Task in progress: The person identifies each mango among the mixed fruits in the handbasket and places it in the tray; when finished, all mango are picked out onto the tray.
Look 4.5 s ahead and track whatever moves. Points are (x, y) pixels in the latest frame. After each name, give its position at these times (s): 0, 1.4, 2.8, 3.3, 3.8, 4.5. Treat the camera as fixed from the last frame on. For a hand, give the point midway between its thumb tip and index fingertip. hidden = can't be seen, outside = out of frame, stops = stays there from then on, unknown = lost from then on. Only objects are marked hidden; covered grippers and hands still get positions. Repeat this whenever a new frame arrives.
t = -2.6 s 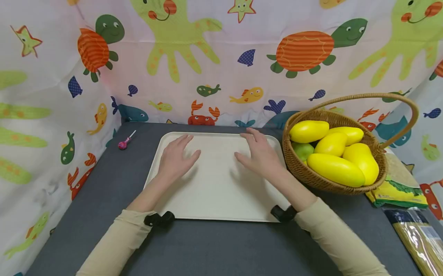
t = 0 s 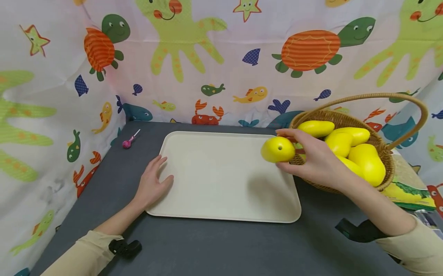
yellow mango: (278, 150) (190, 145) (184, 149) stops
right hand: (279, 149) (190, 146) (185, 153) (190, 153) (217, 155) (293, 152)

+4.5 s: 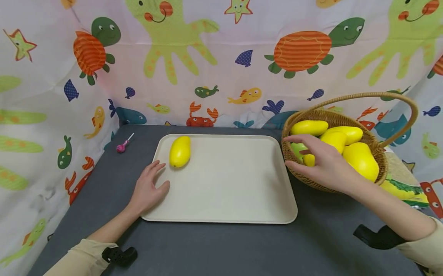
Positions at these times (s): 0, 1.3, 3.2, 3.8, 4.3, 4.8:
yellow mango: (331, 166) (327, 161) (216, 155) (210, 152) stops
right hand: (287, 153) (324, 157) (223, 146) (216, 140) stops

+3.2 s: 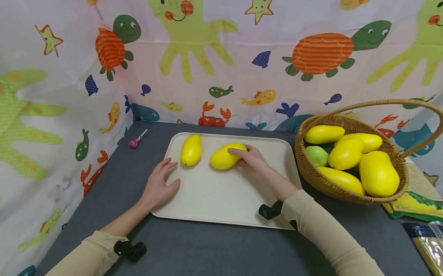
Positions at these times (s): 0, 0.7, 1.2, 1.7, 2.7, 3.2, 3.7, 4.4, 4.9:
yellow mango: (228, 156) (221, 152) stops
right hand: (235, 147) (228, 141) (226, 139) (225, 140) (236, 140) (260, 149) (325, 146) (343, 150) (339, 146)

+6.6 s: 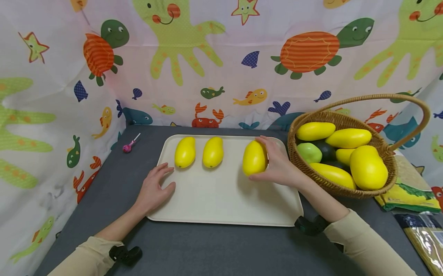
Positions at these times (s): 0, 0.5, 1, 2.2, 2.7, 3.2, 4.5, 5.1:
yellow mango: (255, 158) (243, 156) (240, 155) stops
yellow mango: (368, 167) (368, 167) (368, 167) (368, 167) (368, 167) (368, 167) (367, 166) (356, 159)
right hand: (254, 157) (243, 154) (240, 153) (240, 151) (247, 153) (273, 153) (358, 162) (345, 156)

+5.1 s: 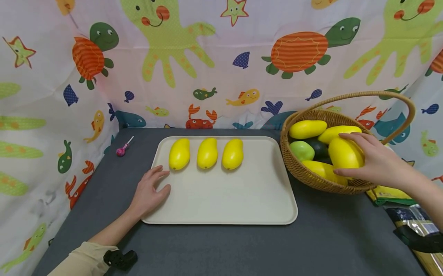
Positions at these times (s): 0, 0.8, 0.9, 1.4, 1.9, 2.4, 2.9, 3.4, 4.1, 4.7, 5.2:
yellow mango: (346, 156) (273, 156) (262, 157) (256, 154) stops
right hand: (336, 153) (268, 154) (258, 156) (254, 151) (254, 149) (255, 149) (257, 149) (255, 153) (302, 140) (336, 132) (338, 136)

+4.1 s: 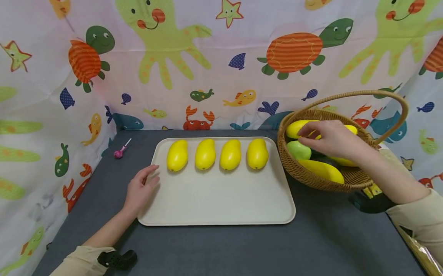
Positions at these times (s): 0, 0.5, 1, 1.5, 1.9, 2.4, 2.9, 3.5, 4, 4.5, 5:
yellow mango: (339, 133) (335, 134) (333, 134) (334, 132) (327, 143) (275, 156) (225, 177) (187, 192) (171, 195) (165, 197) (164, 196)
right hand: (299, 140) (332, 131) (334, 135) (338, 134) (330, 137) (281, 148) (228, 172) (194, 187) (180, 190) (173, 191) (173, 190)

